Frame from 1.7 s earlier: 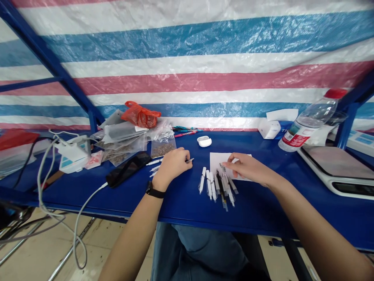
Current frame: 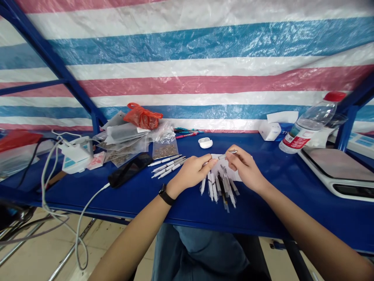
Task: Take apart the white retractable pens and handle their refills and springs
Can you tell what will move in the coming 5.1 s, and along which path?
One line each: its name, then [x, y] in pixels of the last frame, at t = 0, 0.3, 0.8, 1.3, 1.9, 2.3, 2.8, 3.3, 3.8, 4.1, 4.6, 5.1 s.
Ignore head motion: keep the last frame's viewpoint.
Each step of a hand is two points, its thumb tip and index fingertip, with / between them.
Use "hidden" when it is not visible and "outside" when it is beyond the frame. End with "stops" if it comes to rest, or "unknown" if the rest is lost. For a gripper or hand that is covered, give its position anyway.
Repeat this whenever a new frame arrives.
translucent gray pen top with clip: [232, 153] [231, 153] [234, 154] [233, 154] [234, 155] [233, 156] [234, 156] [234, 155] [235, 157] [238, 150] [240, 148] [243, 149]
right hand: [225, 150]/[229, 162] [222, 152]/[226, 159] [223, 154]/[227, 153] [223, 155]/[227, 152] [222, 153]/[226, 157] [224, 150]/[227, 156] [224, 155]/[226, 154] [224, 153]/[226, 154] [223, 155]/[225, 155] [230, 150]/[234, 149] [235, 141]/[241, 142] [239, 138]/[245, 142]

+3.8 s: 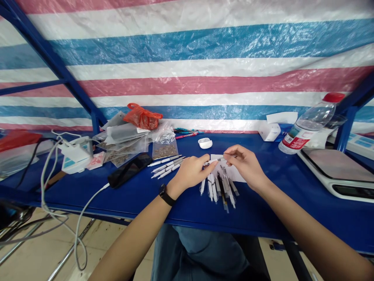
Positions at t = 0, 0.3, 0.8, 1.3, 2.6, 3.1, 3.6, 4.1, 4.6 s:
thin pen refill: hidden [223, 156] [225, 154] [226, 155] [232, 146] [235, 162] [230, 178] [224, 187] [222, 188]
translucent gray pen top with clip: [234, 157] [238, 150] [239, 148] [243, 149] [246, 149] [243, 156] [240, 166] [230, 168] [227, 170]
left hand: [215, 162]/[203, 169] [214, 161]/[202, 167] [213, 161]/[202, 167] [213, 162]/[203, 168] [210, 159]/[213, 157] [209, 160]/[210, 160] stops
right hand: [222, 155]/[225, 155] [230, 151]/[234, 149] [235, 142]/[240, 143] [239, 139]/[245, 143] [238, 138]/[243, 147] [228, 149]/[243, 156] [218, 165]/[233, 171] [212, 173]/[227, 179] [211, 175]/[221, 179]

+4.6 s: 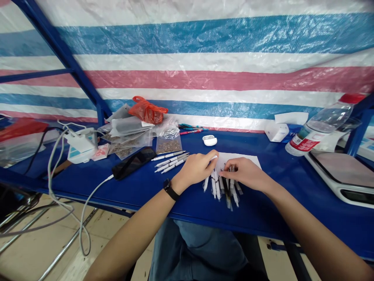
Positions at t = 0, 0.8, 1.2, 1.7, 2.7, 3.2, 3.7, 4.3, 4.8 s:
white pen barrel: [214, 158] [211, 158] [202, 180] stops
translucent gray pen top with clip: [233, 169] [238, 160] [238, 160] [235, 160] [239, 169] [240, 185] stops
left hand: [215, 159]/[215, 160] [211, 160]/[212, 160] [205, 162]/[207, 165] stops
right hand: [216, 172]/[225, 177] [223, 157]/[229, 165] [223, 157]/[229, 165] [220, 160]/[227, 165] [228, 170]/[233, 171] [222, 170]/[235, 176] [225, 167]/[234, 174] [225, 165]/[233, 173] [224, 166]/[231, 173]

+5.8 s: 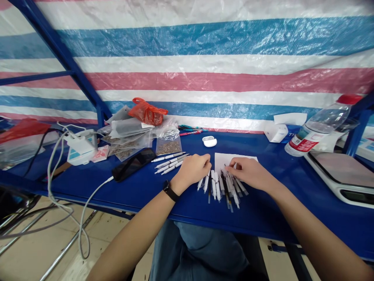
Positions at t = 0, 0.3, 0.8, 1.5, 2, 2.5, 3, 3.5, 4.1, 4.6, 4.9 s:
white retractable pen: hidden hidden hidden hidden hidden hidden hidden [196, 159] [220, 155] [224, 156] [223, 157]
left hand: [205, 163]/[205, 168] [205, 163]/[206, 168] [205, 162]/[206, 168] [205, 162]/[205, 168] [203, 159]/[204, 161] [198, 159]/[199, 152] [189, 160]/[193, 159] [190, 162]/[196, 158] [215, 160]/[219, 162] [218, 159]/[223, 161] [218, 161]/[226, 160]
right hand: [224, 167]/[231, 174] [224, 167]/[231, 174] [224, 167]/[231, 174] [225, 166]/[232, 173] [225, 165]/[232, 173] [225, 165]/[232, 173] [226, 164]/[232, 171] [228, 159]/[234, 166] [219, 162]/[222, 166] [223, 158]/[228, 167] [224, 161]/[223, 162]

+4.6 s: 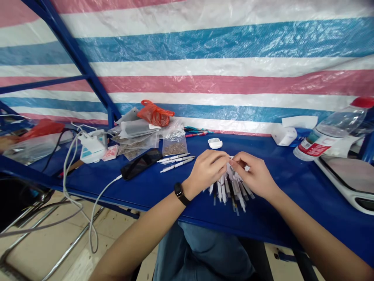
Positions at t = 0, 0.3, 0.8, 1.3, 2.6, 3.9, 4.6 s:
white retractable pen: [230, 158] [229, 158] [230, 159] [233, 153] [243, 160] [247, 163] [243, 158]
left hand: [223, 160]/[229, 162] [224, 162]/[232, 161] [229, 165]/[234, 165] [220, 157]/[227, 158] [236, 167]/[224, 177] [240, 175]/[231, 176] [232, 164]/[234, 156]
right hand: [229, 160]/[234, 169] [230, 162]/[229, 163] [231, 163]/[228, 162] [240, 152]/[239, 153] [255, 144]/[258, 165] [247, 148]/[249, 158] [239, 150]/[244, 150]

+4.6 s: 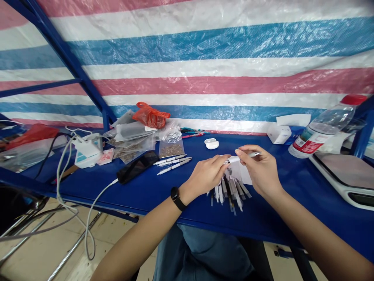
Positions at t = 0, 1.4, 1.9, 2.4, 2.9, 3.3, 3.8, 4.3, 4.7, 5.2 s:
white retractable pen: [238, 158] [231, 154] [235, 153] [238, 154] [237, 154] [237, 152] [237, 153] stops
left hand: [227, 164]/[230, 156] [224, 161]/[226, 158] [221, 158]/[225, 155] [215, 160]/[224, 158] [225, 162]/[225, 159] stops
right hand: [234, 150]/[239, 150] [235, 153]/[239, 147] [238, 151]/[245, 147] [243, 146]/[253, 150] [243, 145]/[253, 149] [244, 145]/[250, 145] [241, 146]/[242, 142] [238, 149]/[239, 143] [237, 151]/[241, 141] [235, 151]/[237, 152]

